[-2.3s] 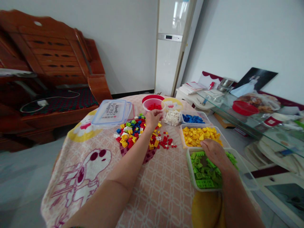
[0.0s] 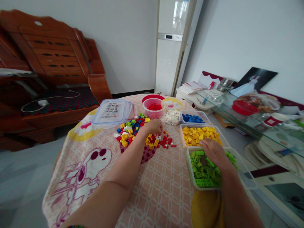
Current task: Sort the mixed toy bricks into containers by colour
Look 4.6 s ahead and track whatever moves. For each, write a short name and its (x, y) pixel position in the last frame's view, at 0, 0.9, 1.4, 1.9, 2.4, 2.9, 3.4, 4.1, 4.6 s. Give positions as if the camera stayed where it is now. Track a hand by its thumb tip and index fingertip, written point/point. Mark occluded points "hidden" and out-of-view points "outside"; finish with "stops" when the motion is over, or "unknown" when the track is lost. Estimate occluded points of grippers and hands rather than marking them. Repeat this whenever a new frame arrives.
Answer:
left hand: (159, 134)/(160, 136) (160, 129)/(162, 131) (165, 118)/(168, 113) (165, 118)/(168, 112) (172, 131)/(173, 133) (171, 133)/(174, 134) (169, 144)/(173, 146) (168, 118)/(166, 117) (166, 122)/(166, 122)

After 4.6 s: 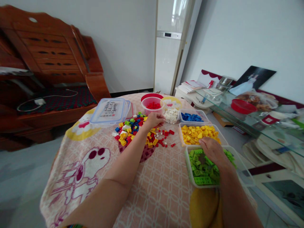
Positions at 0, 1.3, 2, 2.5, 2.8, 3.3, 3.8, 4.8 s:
left hand: (164, 121)/(165, 121) (168, 116)/(165, 115) (156, 136)/(158, 136) (161, 129)/(163, 129) (163, 127)/(163, 128) (165, 113)/(164, 113) (160, 124)/(161, 125) (166, 115)/(164, 116)

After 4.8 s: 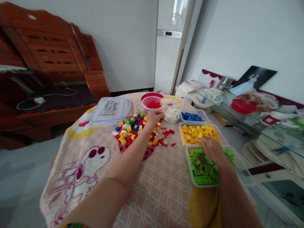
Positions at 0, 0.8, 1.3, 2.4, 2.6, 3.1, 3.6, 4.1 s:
left hand: (166, 115)/(164, 115) (159, 126)/(161, 127) (156, 132)/(158, 133) (167, 124)/(166, 124) (167, 144)/(169, 145) (164, 130)/(167, 132) (162, 135)/(166, 136) (164, 126)/(166, 128)

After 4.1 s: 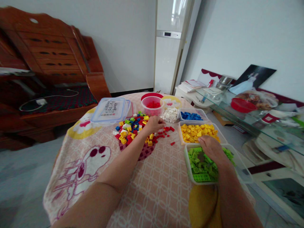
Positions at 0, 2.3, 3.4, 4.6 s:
left hand: (164, 126)/(165, 127) (158, 130)/(160, 129) (157, 126)/(158, 127) (164, 117)/(162, 117)

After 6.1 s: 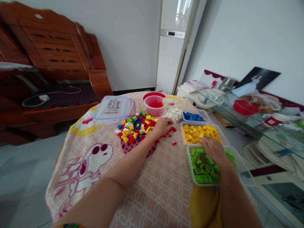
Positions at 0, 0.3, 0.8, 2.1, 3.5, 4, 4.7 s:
yellow toy brick: hidden (162, 124) (162, 124) (162, 124) hidden (168, 114) (168, 114)
left hand: (171, 127)/(174, 126) (183, 135)/(187, 135) (164, 123)/(165, 122) (161, 122)/(161, 123) (164, 124)/(163, 123) (167, 117)/(168, 112) (164, 127)/(165, 128)

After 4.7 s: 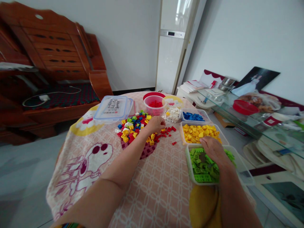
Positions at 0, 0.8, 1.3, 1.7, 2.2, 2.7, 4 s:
yellow toy brick: (168, 114) hidden hidden (187, 130) hidden hidden hidden
left hand: (164, 127)/(165, 128) (173, 119)/(174, 114) (174, 116)/(171, 119) (188, 132)/(188, 130) (161, 120)/(162, 121) (163, 123)/(167, 123) (153, 123)/(157, 121)

